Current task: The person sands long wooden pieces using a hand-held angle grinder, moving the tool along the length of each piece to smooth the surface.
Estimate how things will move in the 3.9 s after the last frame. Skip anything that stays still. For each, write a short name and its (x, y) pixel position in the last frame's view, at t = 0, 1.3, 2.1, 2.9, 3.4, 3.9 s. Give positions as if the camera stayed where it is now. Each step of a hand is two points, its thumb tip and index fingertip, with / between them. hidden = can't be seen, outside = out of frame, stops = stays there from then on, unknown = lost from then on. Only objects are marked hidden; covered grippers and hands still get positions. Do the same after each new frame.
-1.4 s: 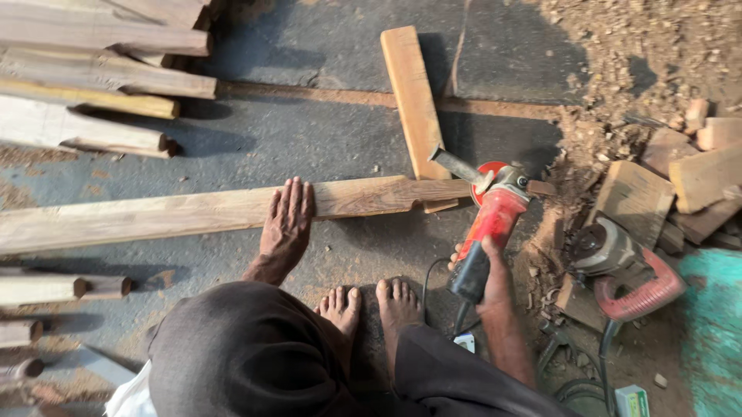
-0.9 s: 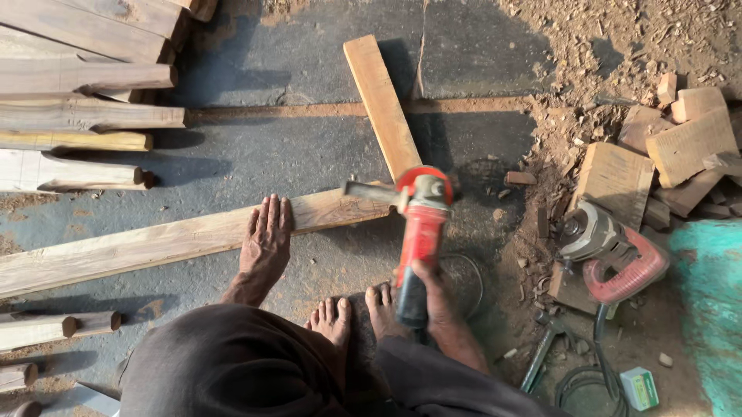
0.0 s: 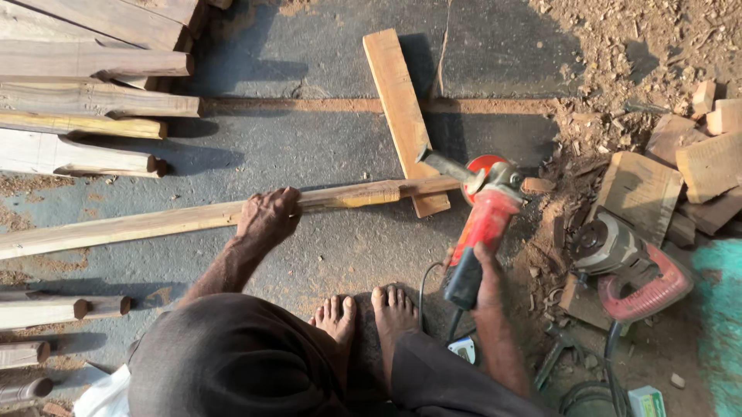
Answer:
red and black angle grinder: (485, 227) (467, 216) (522, 235) (490, 206) (464, 207) (456, 210)
long tapered wooden piece: (232, 214) (220, 219) (244, 207) (240, 206) (238, 201) (241, 196)
left hand: (297, 205)/(293, 201) (291, 209)/(288, 193) (368, 209)/(368, 176) (356, 198)/(339, 185) (358, 197)/(340, 182) (351, 193)/(334, 177)
right hand: (481, 246)/(460, 243) (459, 234)/(439, 241) (519, 255)/(490, 254) (483, 228)/(471, 226) (462, 230)/(449, 230) (455, 233)/(440, 236)

